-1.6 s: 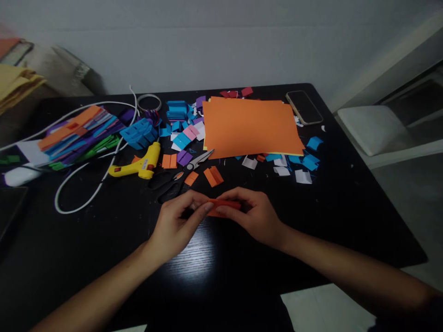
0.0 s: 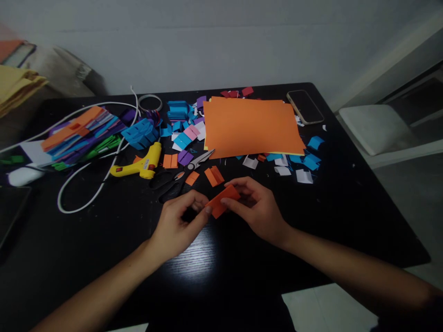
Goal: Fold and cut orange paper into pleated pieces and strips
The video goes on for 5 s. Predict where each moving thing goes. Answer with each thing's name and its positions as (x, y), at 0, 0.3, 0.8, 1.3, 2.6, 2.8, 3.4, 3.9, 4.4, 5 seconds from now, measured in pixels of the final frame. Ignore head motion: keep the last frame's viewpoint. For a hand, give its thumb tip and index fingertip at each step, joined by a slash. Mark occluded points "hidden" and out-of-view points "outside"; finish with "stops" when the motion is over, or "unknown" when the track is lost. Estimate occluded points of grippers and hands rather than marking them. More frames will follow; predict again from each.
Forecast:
folded orange paper strip: (223, 201) (223, 201) (223, 201) (221, 189) (215, 188) (214, 188) (217, 196) (221, 184) (235, 163) (235, 160)
left hand: (210, 206)/(209, 211) (210, 207)/(209, 211) (210, 205)/(209, 210) (209, 201)/(209, 205) (205, 206)/(209, 201) (209, 205)/(209, 197) (209, 207)/(214, 199) (199, 197)/(201, 193) (171, 188)/(169, 181) (176, 188)/(166, 185)
right hand: (221, 202)/(226, 188) (220, 202)/(225, 189) (222, 201)/(225, 189) (221, 202)/(228, 185) (219, 203)/(221, 196) (219, 204)/(221, 197) (222, 201)/(222, 196) (223, 196)/(227, 188) (237, 172)/(242, 162) (238, 173)/(244, 162)

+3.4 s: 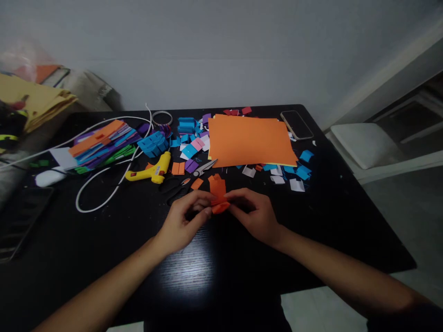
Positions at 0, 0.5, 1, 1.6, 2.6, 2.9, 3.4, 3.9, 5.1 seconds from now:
folded orange paper strip: (219, 199) (223, 188) (235, 171) (235, 169) (233, 170) (235, 176) (234, 172) (236, 172) (228, 180)
black-handled scissors: (188, 180) (188, 180) (189, 177) (190, 177) (202, 200) (201, 203) (192, 197) (187, 194) (200, 203)
left hand: (213, 208)/(217, 201) (204, 200)/(205, 196) (179, 192)/(177, 186) (184, 192)/(174, 189) (194, 212)/(183, 211) (192, 213)/(188, 208) (189, 207)/(180, 204) (185, 205)/(173, 201) (194, 213)/(186, 208)
right hand: (224, 204)/(224, 199) (225, 199)/(229, 192) (238, 179)/(242, 171) (238, 179)/(244, 171) (240, 181)/(246, 174) (241, 186)/(248, 180) (245, 185)/(248, 177) (244, 180)/(249, 176) (238, 188)/(244, 178)

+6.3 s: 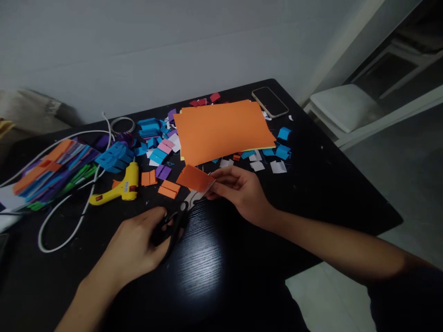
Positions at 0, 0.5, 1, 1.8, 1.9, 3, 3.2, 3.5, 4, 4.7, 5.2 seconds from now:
folded orange paper strip: (196, 180) (197, 179) (197, 179) (200, 178) (196, 178) (195, 195) (201, 178) (205, 166) (196, 185) stops
black-handled scissors: (180, 213) (180, 212) (179, 211) (170, 202) (164, 197) (153, 198) (155, 196) (170, 203) (180, 212) stops
left hand: (172, 230)/(163, 234) (174, 228)/(163, 235) (173, 227)/(163, 234) (173, 223)/(161, 235) (171, 220)/(159, 233) (170, 214)/(159, 219) (169, 215)/(151, 216) (177, 222)/(155, 222) (180, 222)/(165, 225) (175, 224)/(162, 231) (176, 225)/(164, 232)
right hand: (208, 187)/(210, 178) (207, 186)/(211, 177) (209, 186)/(211, 178) (207, 185)/(210, 176) (206, 186)/(208, 178) (204, 196)/(202, 178) (210, 182)/(213, 172) (213, 176)/(218, 170) (205, 195)/(213, 181) (208, 191)/(213, 180) (209, 191)/(213, 180)

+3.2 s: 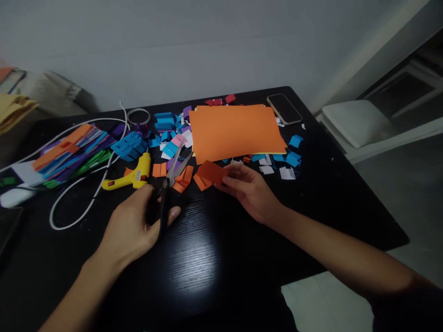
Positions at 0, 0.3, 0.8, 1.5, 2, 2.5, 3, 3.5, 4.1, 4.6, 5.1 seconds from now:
folded orange paper strip: (213, 174) (218, 163) (210, 180) (213, 178) (213, 178) (220, 183) (201, 208) (199, 213) (199, 216) (199, 208) (198, 210)
black-handled scissors: (166, 187) (179, 195) (188, 205) (187, 206) (187, 204) (179, 192) (170, 186) (170, 185) (180, 196) (174, 181) (185, 189)
left hand: (178, 207)/(160, 205) (185, 215)/(162, 212) (187, 216)/(172, 217) (181, 216)/(169, 222) (183, 217)/(171, 223) (184, 213)/(171, 222) (200, 215)/(189, 212) (197, 213)/(187, 213) (199, 217)/(190, 218) (191, 206)/(185, 205) (176, 198)/(174, 189)
right hand: (222, 179)/(226, 170) (225, 174)/(230, 169) (219, 190)/(226, 178) (222, 187)/(226, 177) (223, 187)/(226, 177) (220, 186)/(225, 177) (204, 217)/(210, 206) (202, 215)/(205, 209) (201, 216)/(203, 213) (204, 209)/(207, 206) (202, 218)/(203, 205)

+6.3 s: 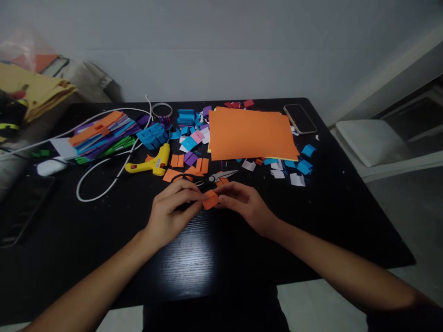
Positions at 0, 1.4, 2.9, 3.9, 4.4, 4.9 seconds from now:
folded orange paper strip: (210, 199) (214, 203) (163, 152) hidden hidden (173, 148)
pleated orange paper piece: (222, 183) (222, 183) (222, 182) (254, 186) (221, 126) (203, 132)
left hand: (204, 200)/(210, 200) (211, 206)/(210, 208) (172, 157)/(167, 152) (165, 181)/(177, 174) (162, 163)/(163, 166) (166, 156)/(146, 160)
right hand: (217, 199)/(215, 193) (213, 204)/(214, 210) (223, 186)/(221, 182) (264, 182)/(251, 172) (229, 126)/(228, 125) (219, 136)/(225, 139)

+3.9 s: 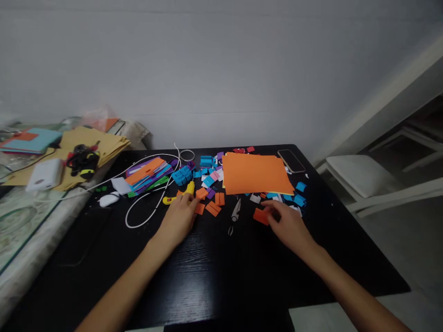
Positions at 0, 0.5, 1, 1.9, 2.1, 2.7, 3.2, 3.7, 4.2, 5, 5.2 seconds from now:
folded orange paper strip: hidden hidden (213, 192) (219, 183) (221, 184) stops
pleated orange paper piece: (262, 216) (241, 180) (233, 185) (229, 189) (229, 189) (228, 189) (228, 192) (230, 191) (231, 191) (236, 191) (235, 190)
left hand: (193, 212)/(202, 206) (200, 199)/(201, 201) (207, 196)/(201, 200) (216, 190)/(220, 186) (216, 188)/(220, 185) (219, 190)/(221, 184) (220, 188)/(221, 185) (225, 189)/(219, 187) (225, 189)/(220, 179) stops
right hand: (269, 213)/(259, 205) (244, 177)/(243, 175) (238, 183)/(242, 185) (232, 187)/(227, 181) (231, 187)/(228, 180) (231, 195)/(228, 180) (231, 198)/(226, 180) (232, 191)/(228, 180) (230, 194)/(231, 174) (232, 190)/(233, 184) (232, 190)/(235, 183)

